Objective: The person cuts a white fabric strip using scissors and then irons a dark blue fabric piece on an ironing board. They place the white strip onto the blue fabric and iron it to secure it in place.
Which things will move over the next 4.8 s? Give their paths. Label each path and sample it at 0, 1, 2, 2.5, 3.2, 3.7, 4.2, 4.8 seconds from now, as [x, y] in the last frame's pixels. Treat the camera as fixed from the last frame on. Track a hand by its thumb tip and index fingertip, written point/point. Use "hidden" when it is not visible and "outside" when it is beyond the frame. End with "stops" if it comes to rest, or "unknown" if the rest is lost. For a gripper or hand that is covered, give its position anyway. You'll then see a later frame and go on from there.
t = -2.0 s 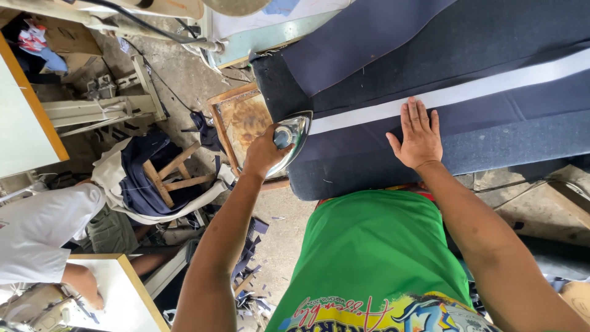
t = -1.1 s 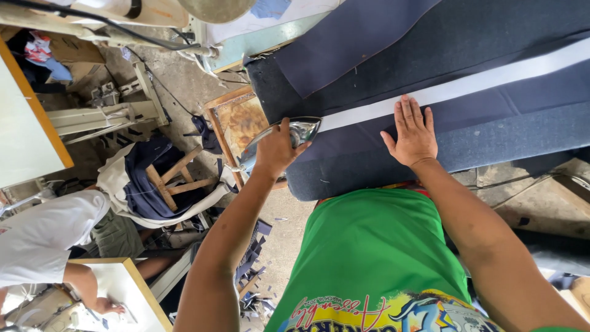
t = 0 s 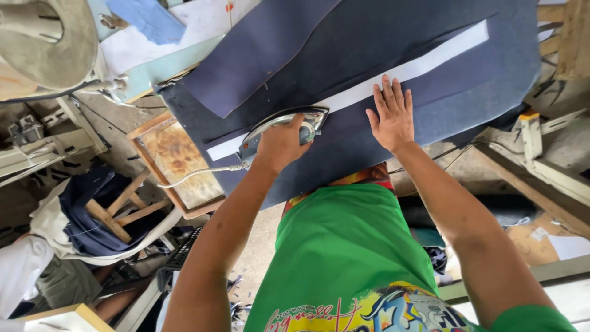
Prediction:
chrome clothes iron: [282, 133] [312, 119] [334, 110] [340, 108] [368, 90] [387, 79] [397, 73] [418, 62]
left hand: [308, 142]/[301, 117] [336, 131]/[329, 106] [363, 122]/[356, 95] [369, 121]/[361, 93] [399, 103]/[389, 77] [415, 93]/[405, 65] [422, 89]/[410, 60] [444, 80]/[434, 49]
right hand: [367, 109]/[374, 84] [398, 76]/[402, 71] [422, 64]/[436, 57] [433, 57]/[449, 53] [451, 49]/[465, 43] [465, 45]/[477, 38] [466, 46]/[476, 38] [465, 50]/[476, 43]

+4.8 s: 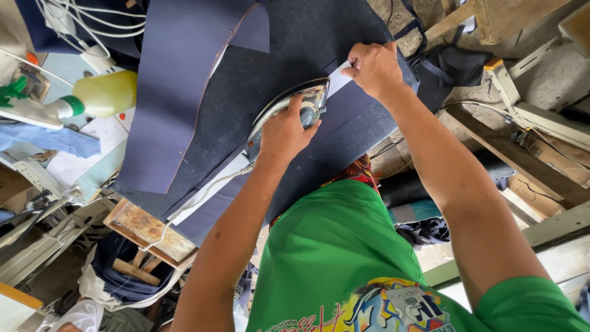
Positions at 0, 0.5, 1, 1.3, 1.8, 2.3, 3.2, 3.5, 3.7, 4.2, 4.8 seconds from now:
chrome clothes iron: [289, 114] [301, 103] [314, 96] [331, 81] [333, 82] [322, 95] [308, 125] [329, 104] [342, 96] [338, 90] [335, 87]
long white fabric strip: [269, 136] [262, 147] stops
left hand: [318, 122]/[299, 99] [330, 109]/[314, 82] [345, 103]/[327, 78] [364, 85]/[344, 62] [364, 80]/[344, 61] [353, 88]/[332, 76] [336, 115]/[314, 91] [358, 95]/[337, 65] [370, 87]/[350, 59] [359, 83]/[341, 55] [358, 81]/[340, 52]
right hand: [344, 74]/[352, 64] [361, 70]/[374, 61] [384, 60]/[386, 69] [412, 90]/[412, 90] [381, 83]/[390, 56] [503, 180]/[516, 170] [487, 251]/[520, 248] [489, 250]/[513, 247] [480, 201]/[505, 195] [360, 81]/[363, 52] [382, 79]/[389, 46]

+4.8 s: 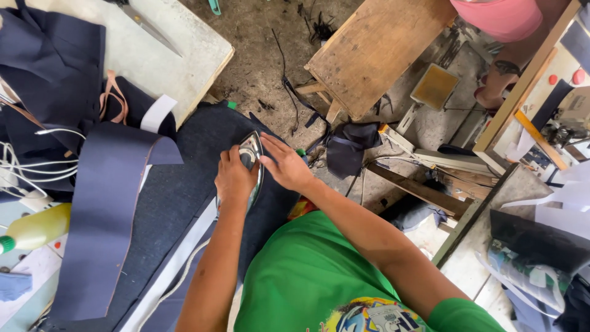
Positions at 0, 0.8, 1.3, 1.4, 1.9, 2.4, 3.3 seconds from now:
chrome clothes iron: [241, 172] [245, 168] [244, 171] [245, 164] [242, 176] [231, 188] [242, 164]
left hand: [256, 164]/[238, 148] [262, 157]/[244, 137] [261, 162]/[243, 145] [261, 155]/[243, 138] [256, 167]/[241, 153] [247, 182]/[230, 167] [259, 150]/[237, 141]
right hand: [261, 159]/[260, 139] [281, 179]/[283, 155] [283, 180]/[283, 156] [282, 180]/[283, 156] [283, 179]/[283, 155] [285, 177]/[283, 155] [288, 177]/[287, 155]

